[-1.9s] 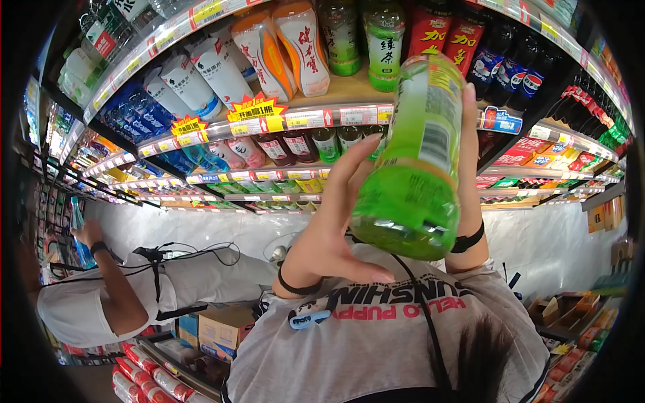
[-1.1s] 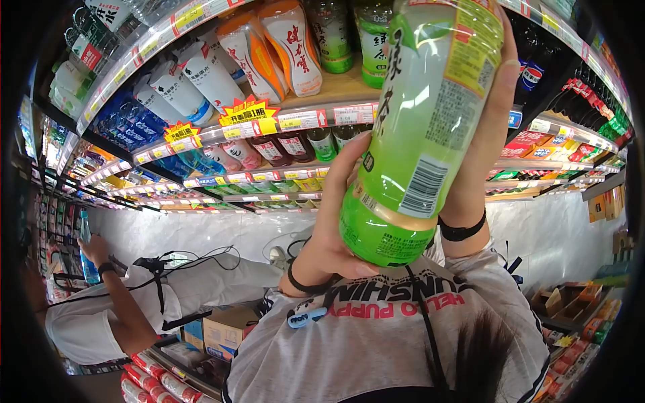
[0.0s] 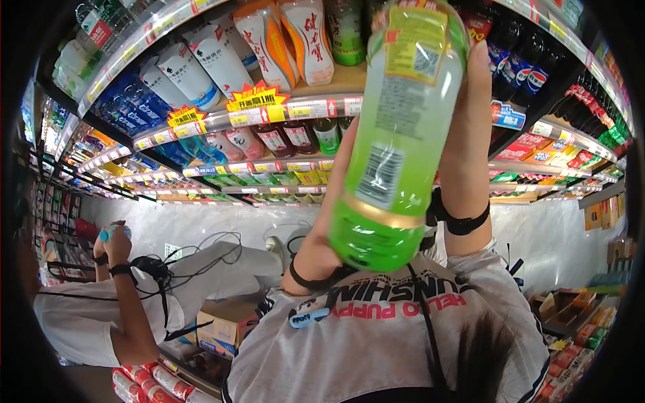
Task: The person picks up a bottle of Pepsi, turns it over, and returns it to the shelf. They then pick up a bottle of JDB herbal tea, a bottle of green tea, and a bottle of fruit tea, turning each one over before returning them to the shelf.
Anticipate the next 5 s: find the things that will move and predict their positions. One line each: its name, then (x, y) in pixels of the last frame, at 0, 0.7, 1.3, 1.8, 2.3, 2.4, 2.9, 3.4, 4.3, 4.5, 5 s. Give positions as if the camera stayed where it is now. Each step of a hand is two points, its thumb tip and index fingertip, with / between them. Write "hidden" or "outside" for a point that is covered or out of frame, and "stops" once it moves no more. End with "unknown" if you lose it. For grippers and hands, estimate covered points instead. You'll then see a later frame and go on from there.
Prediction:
green tea bottle with lime cap: (401, 131) (401, 50) (356, 38) (349, 37) stops
orange and white drink bottle with yellow cap: (307, 38) (307, 38) (307, 38) (307, 38) (306, 35) (305, 35) (306, 48) (371, 81) (407, 186) (400, 175) (342, 138)
left hand: (362, 263)/(376, 141) (322, 119)/(317, 94) (344, 119)/(348, 100) (323, 83)/(306, 64) (328, 44)/(281, 29) (328, 45)/(283, 31) (327, 63)/(297, 50) (390, 138)/(337, 77) (376, 264)/(408, 192) (370, 246)/(400, 169) (304, 127)/(369, 97)
right hand: (490, 42)/(427, 14) (401, 79)/outside (351, 50)/(366, 0) (342, 29)/outside (346, 43)/(350, 8) (342, 47)/(345, 12) (310, 70)/(328, 23) (375, 116)/(403, 31) (403, 295)/(429, 95) (411, 276)/(434, 67) (400, 180)/(410, 89)

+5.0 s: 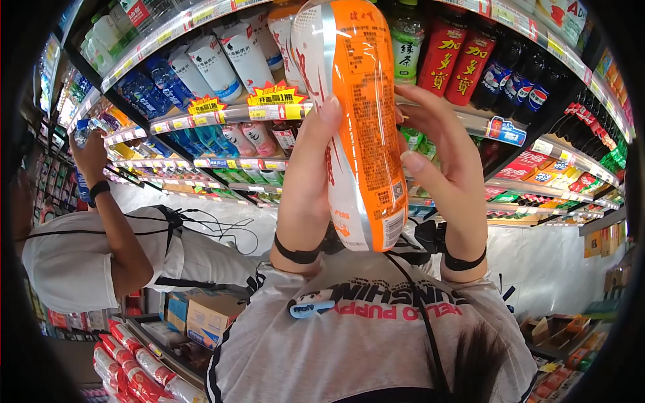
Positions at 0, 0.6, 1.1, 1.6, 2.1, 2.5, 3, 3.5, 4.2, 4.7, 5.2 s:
orange and white drink bottle with yellow cap: (353, 123) (442, 130) (564, 211) (602, 233) (608, 240) (601, 184) (522, 89) (522, 73) (549, 94) (570, 117) (563, 117)
left hand: (326, 102)/(376, 90) (415, 157)/(434, 93) (551, 249)/(534, 194) (439, 311)/(434, 299) (398, 326)/(405, 311) (374, 313)/(380, 300) (327, 290)/(330, 280) (345, 284)/(349, 273) (456, 120)/(429, 44) (532, 235)/(572, 144) (534, 225)/(548, 190)
right hand: (397, 154)/(408, 84) (480, 208)/(417, 165) (571, 237)/(523, 219) (602, 245)/(575, 233) (606, 231)/(594, 221) (601, 190)/(581, 174) (542, 111)/(490, 85) (546, 96)/(491, 75) (567, 108)/(514, 85) (577, 113)/(557, 84) (569, 101)/(530, 75)

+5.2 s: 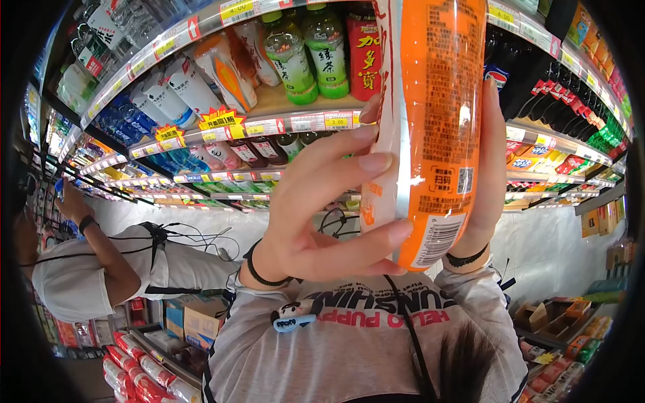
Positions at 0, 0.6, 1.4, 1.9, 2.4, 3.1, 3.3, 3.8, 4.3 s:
orange and white drink bottle with yellow cap: (428, 121) (423, 116) (400, 119) (390, 108) (401, 121) (377, 132) (379, 135) (392, 140) (383, 137)
left hand: (401, 264)/(403, 228) (395, 249)/(400, 219) (387, 231)/(370, 92) (403, 211)/(373, 70) (386, 208)/(372, 113) (380, 175)/(345, 65) (388, 171)/(358, 72) (390, 170)/(371, 71) (353, 142)/(364, 68)
right hand: (485, 83)/(400, 65) (462, 87)/(402, 68) (467, 140)/(378, 125) (453, 170)/(375, 123) (398, 210)/(362, 149) (418, 158)/(361, 138) (419, 160)/(363, 138) (436, 165)/(376, 142) (431, 154)/(367, 138)

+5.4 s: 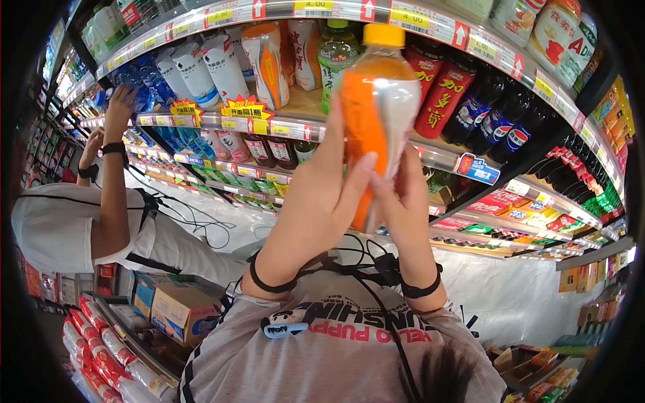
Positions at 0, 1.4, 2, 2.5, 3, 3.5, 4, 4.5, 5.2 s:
orange and white drink bottle with yellow cap: (378, 121) (301, 75) (298, 65) stops
green plum tea bottle with dark green cap: hidden hidden hidden hidden (432, 184) (444, 181) (440, 187) (453, 219) (458, 201)
left hand: (375, 167)/(336, 97) (256, 175)/(256, 163) (262, 170)/(266, 160) (280, 179)/(284, 169) (325, 188)/(330, 179) (384, 226)/(387, 218) (373, 221)/(378, 209) (405, 234)/(412, 195) (387, 304)/(421, 212)
right hand: (370, 172)/(389, 134) (269, 86)/(285, 41) (277, 62)/(291, 23) (285, 50)/(293, 23) (368, 201)/(372, 191) (435, 185)/(453, 174) (431, 194)/(451, 181) (465, 231)/(491, 188) (453, 289)/(496, 153)

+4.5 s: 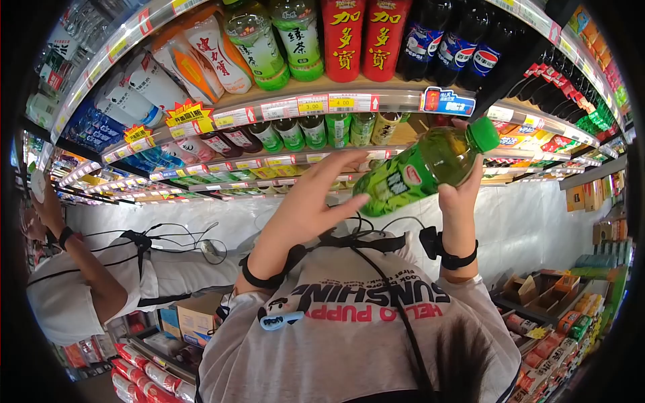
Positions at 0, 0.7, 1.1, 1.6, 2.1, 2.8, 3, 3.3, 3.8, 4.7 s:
green plum tea bottle with dark green cap: (421, 169) (390, 165) (371, 162) (344, 162) (347, 143) (408, 158) (421, 162) (424, 179) (420, 190) (443, 208)
left hand: (365, 201)/(363, 154) (342, 298)/(369, 177) (327, 291)/(356, 174) (297, 214)/(346, 165) (348, 211)/(305, 123) (399, 281)/(331, 151) (397, 283)/(344, 140) (389, 294)/(373, 155) (382, 285)/(403, 188) (399, 286)/(413, 185)
right hand: (436, 184)/(462, 123) (392, 297)/(442, 81) (373, 285)/(421, 67) (387, 252)/(409, 73) (370, 193)/(402, 82) (450, 149)/(377, 109) (472, 147)/(390, 91) (477, 144)/(397, 81) unknown

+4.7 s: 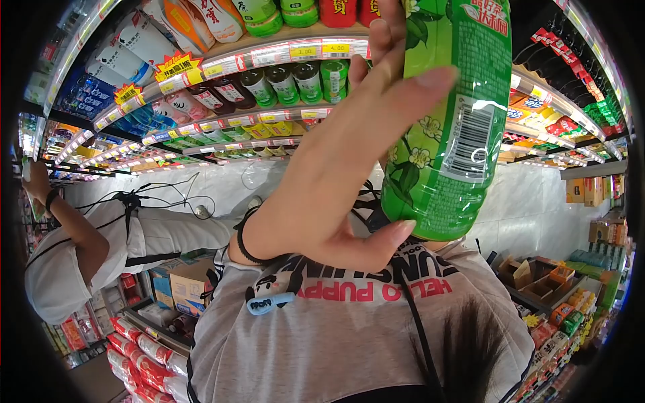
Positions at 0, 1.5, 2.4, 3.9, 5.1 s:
green plum tea bottle with dark green cap: (450, 116) (505, 147) (426, 136) (437, 134) (418, 150)
left hand: (394, 227)/(406, 60) (459, 255)/(477, 132) (409, 250)/(380, 113) (417, 227)/(396, 131) (412, 195)/(393, 142)

